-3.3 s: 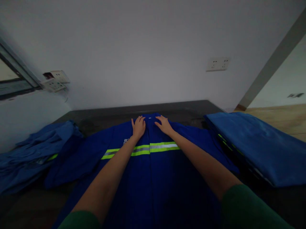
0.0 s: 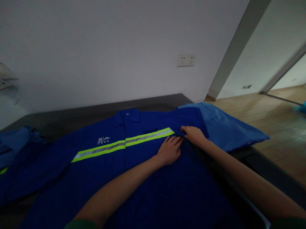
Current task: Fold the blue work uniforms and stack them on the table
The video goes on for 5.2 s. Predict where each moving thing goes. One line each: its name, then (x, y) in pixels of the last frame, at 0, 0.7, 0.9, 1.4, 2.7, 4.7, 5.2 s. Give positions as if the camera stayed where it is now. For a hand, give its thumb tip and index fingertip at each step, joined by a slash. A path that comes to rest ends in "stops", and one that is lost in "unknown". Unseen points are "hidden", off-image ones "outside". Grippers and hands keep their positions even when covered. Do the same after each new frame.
dark blue work shirt with reflective stripe: (126, 165) (126, 166) (126, 166) (126, 165) (127, 164) (127, 178) (126, 180)
left hand: (181, 149)/(183, 140) (181, 149)/(184, 141) (181, 149)/(184, 140) (180, 149)/(182, 143) (175, 142)/(179, 136) unknown
right hand: (185, 134)/(182, 132) (183, 135)/(179, 131) (183, 134)/(178, 131) (183, 137)/(178, 135) (183, 146)/(179, 137) outside unknown

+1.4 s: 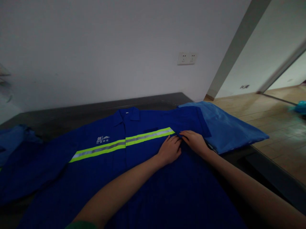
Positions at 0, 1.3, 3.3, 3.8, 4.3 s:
dark blue work shirt with reflective stripe: (126, 164) (127, 163) (127, 178) (127, 180) (127, 183)
left hand: (181, 148)/(183, 142) (175, 141)/(180, 135) unknown
right hand: (184, 136)/(179, 134) (184, 145)/(180, 136) unknown

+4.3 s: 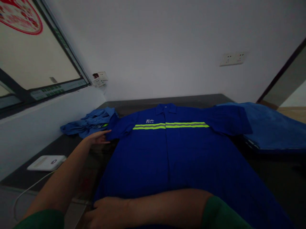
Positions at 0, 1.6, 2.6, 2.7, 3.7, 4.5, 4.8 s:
dark blue work shirt with reflective stripe: (167, 148) (189, 157) (190, 161) (191, 162) (190, 166) (191, 163) (192, 162)

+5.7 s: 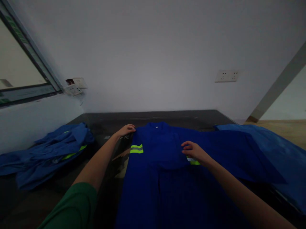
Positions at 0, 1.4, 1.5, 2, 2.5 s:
left hand: (137, 131)/(135, 131) (150, 129)/(146, 130) (151, 129)/(147, 130) (152, 131)/(152, 128) (145, 130)/(143, 125)

